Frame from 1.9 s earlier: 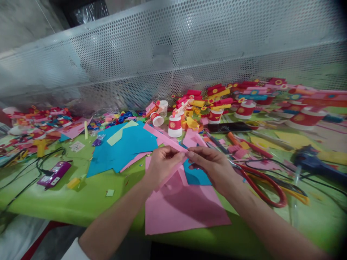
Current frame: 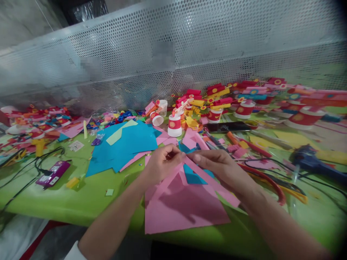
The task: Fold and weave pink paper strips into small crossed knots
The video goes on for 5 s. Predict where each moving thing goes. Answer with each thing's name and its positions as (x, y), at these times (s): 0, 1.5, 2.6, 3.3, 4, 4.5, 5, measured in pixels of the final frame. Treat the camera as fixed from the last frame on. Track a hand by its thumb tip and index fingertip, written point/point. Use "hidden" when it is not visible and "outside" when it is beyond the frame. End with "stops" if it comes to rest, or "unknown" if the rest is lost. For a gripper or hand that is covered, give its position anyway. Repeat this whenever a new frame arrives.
crossed pink paper strips: (184, 157) (184, 156) (185, 158) (194, 148) (186, 149) (187, 156) (195, 147)
left hand: (186, 153)/(182, 160) (185, 153)/(182, 158) (185, 159)/(184, 160) (196, 169)/(193, 167) (189, 151)/(188, 152) (189, 159)/(186, 163) (200, 156)/(198, 158)
right hand: (191, 158)/(187, 160) (186, 160)/(183, 154) (186, 158)/(186, 158) (196, 146)/(197, 144) (191, 150)/(192, 148) (187, 156)/(189, 158) (197, 146)/(199, 145)

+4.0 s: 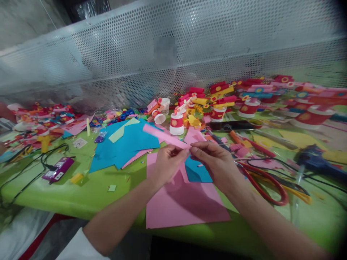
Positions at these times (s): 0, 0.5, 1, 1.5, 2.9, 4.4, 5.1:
crossed pink paper strips: (188, 147) (188, 154) (197, 145) (191, 148) (188, 153) stops
left hand: (190, 149)/(190, 150) (190, 157)/(187, 161) (201, 154)/(200, 156) (190, 149)/(191, 151) (189, 150)/(190, 155) (192, 151)/(193, 155) (194, 154)/(194, 152)
right hand: (192, 148)/(193, 146) (189, 154)/(190, 157) (199, 144)/(201, 144) (194, 150)/(195, 149) (192, 156)/(193, 151) (193, 156)/(193, 150) (194, 154)/(195, 152)

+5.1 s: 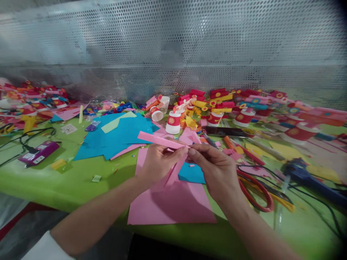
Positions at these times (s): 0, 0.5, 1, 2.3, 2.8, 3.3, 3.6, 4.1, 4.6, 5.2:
left hand: (188, 150)/(189, 148) (187, 152)/(190, 147) (188, 149)/(187, 149) (185, 145)/(185, 147) (189, 147)/(188, 145) (187, 147)/(186, 149) (184, 145)/(184, 146) (183, 144)/(185, 146) (187, 148)/(184, 150) (185, 145)/(185, 149)

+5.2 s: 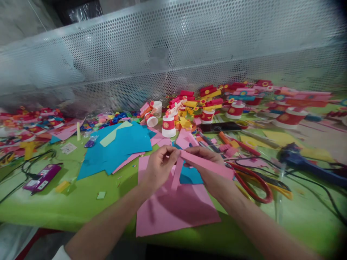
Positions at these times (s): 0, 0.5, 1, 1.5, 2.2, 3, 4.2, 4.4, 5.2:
left hand: (179, 150)/(180, 154) (174, 147)/(175, 152) (182, 153)/(179, 152) (179, 150)/(178, 152) (179, 149)/(177, 150) (179, 148)/(177, 149) (186, 156)/(182, 154) (183, 155)/(180, 157) (175, 154)/(178, 154)
right hand: (184, 157)/(185, 152) (178, 159)/(179, 149) (184, 150)/(183, 149) (182, 151)/(181, 148) (184, 151)/(185, 148) (183, 150)/(183, 148) (183, 151)/(183, 152) (182, 151)/(182, 152) (175, 156)/(177, 162)

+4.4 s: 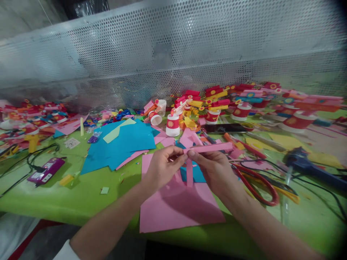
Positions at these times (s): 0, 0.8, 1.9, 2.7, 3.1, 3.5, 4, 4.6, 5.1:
crossed pink paper strips: (189, 152) (184, 155) (171, 144) (183, 150) (183, 153) (180, 151) (176, 151) (176, 151) (178, 149)
left hand: (190, 155)/(186, 156) (182, 153)/(184, 153) (171, 139)/(171, 145) (180, 146)/(182, 151) (185, 148)/(183, 157) (181, 145)/(181, 154) (177, 146)/(177, 152) stops
right hand: (190, 150)/(188, 151) (181, 155)/(183, 161) (189, 158)/(189, 154) (183, 150)/(188, 158) (181, 153)/(187, 160) (180, 151)/(183, 156) (178, 153)/(179, 153) (182, 154)/(175, 151) (181, 151)/(181, 152)

